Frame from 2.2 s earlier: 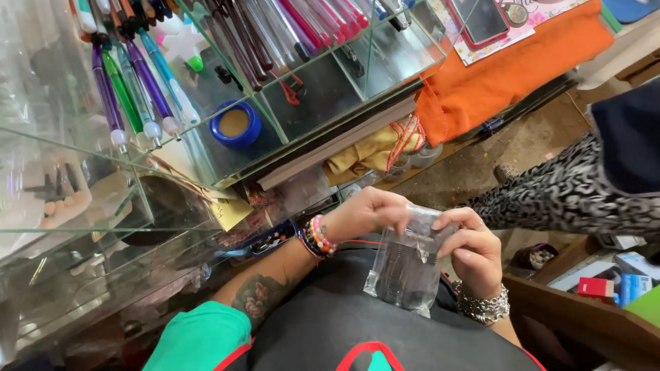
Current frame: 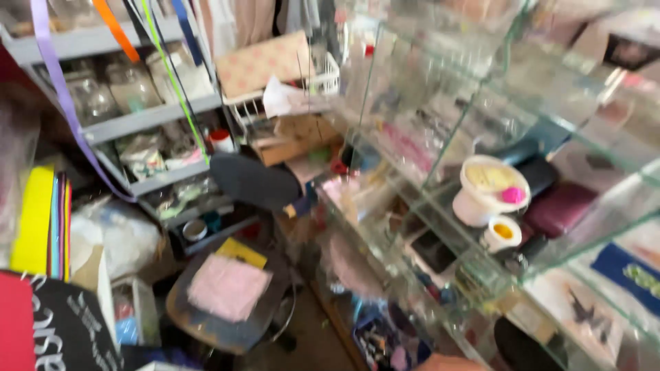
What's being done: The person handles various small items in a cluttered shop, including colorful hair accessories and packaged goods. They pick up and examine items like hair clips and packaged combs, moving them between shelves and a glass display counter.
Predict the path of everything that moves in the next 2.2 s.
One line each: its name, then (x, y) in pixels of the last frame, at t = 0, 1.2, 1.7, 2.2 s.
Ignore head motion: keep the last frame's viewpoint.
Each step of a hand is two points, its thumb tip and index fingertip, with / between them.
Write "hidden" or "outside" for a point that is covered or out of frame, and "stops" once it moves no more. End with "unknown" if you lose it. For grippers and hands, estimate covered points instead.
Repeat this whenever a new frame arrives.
clear packet of black hairpins: hidden hidden (506, 362) outside

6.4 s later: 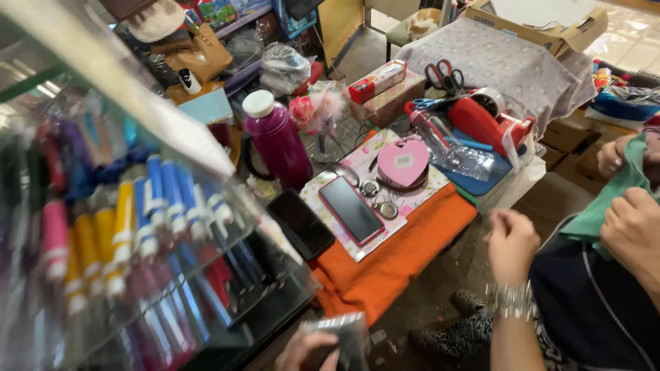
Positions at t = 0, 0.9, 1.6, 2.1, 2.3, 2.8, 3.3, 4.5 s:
clear packet of black hairpins: (339, 341) outside outside outside outside outside outside outside
left hand: (339, 340)/(334, 341) outside outside outside outside outside outside outside
right hand: (497, 217)/(491, 215) outside outside outside outside outside outside outside

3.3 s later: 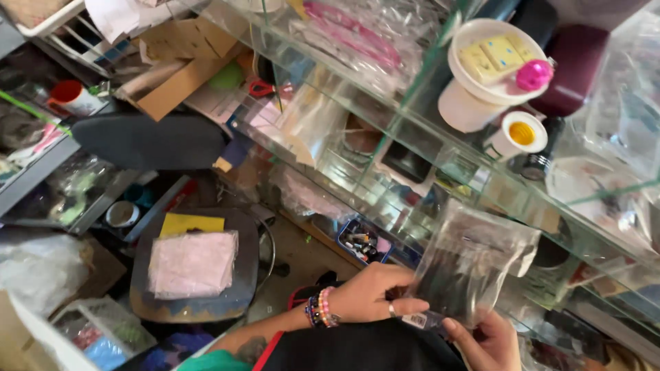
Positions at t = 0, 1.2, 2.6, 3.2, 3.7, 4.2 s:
clear packet of black hairpins: (469, 268) (468, 283) outside hidden hidden hidden
left hand: (423, 304)/(393, 299) (405, 318)/(393, 302) outside outside outside (377, 321)/(392, 296)
right hand: (447, 322)/(450, 319) (432, 324)/(436, 318) outside (586, 338)/(580, 321) unknown

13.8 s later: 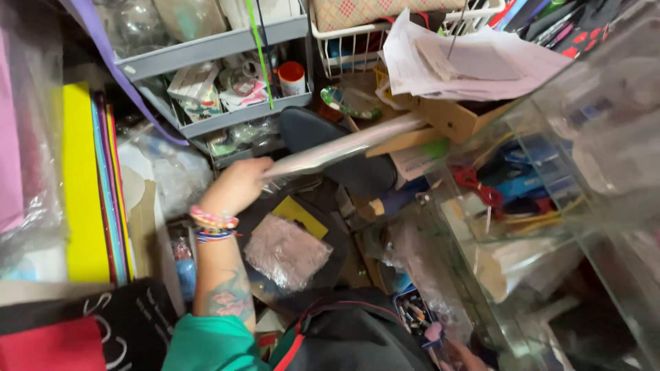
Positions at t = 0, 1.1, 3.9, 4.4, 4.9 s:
long clear plastic package: (345, 146) (524, 275) hidden hidden hidden
left hand: (259, 180)/(272, 175) (483, 335)/(484, 276) (478, 310)/(496, 313) (468, 275)/(481, 261) (338, 117)/(340, 118)
right hand: (441, 363)/(444, 335) (521, 280)/(567, 270) unknown

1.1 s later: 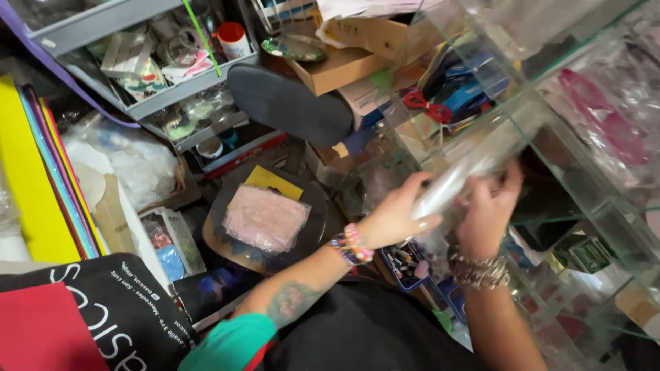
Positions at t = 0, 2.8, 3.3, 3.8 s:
left hand: (439, 229)/(435, 179) (434, 211)/(450, 209) (420, 180)/(430, 166) (278, 60)/(281, 62)

